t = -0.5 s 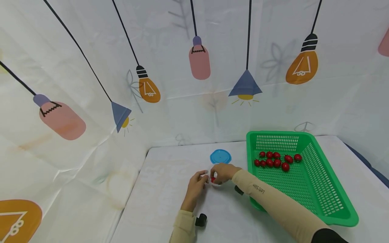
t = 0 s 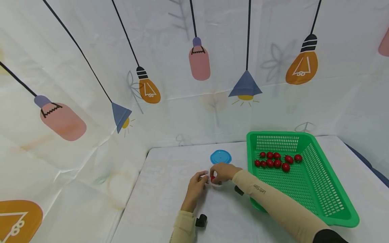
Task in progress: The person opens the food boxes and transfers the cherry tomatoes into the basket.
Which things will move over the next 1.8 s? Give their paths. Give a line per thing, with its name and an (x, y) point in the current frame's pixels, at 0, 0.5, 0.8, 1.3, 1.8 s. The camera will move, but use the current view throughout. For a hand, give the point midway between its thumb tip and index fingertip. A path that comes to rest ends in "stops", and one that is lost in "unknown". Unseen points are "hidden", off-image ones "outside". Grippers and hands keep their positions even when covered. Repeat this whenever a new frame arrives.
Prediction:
red cherry tomato: (213, 178) (213, 169) (222, 160) (242, 150) (271, 149)
right hand: (213, 183) (212, 172) (222, 163) (243, 152) (270, 152)

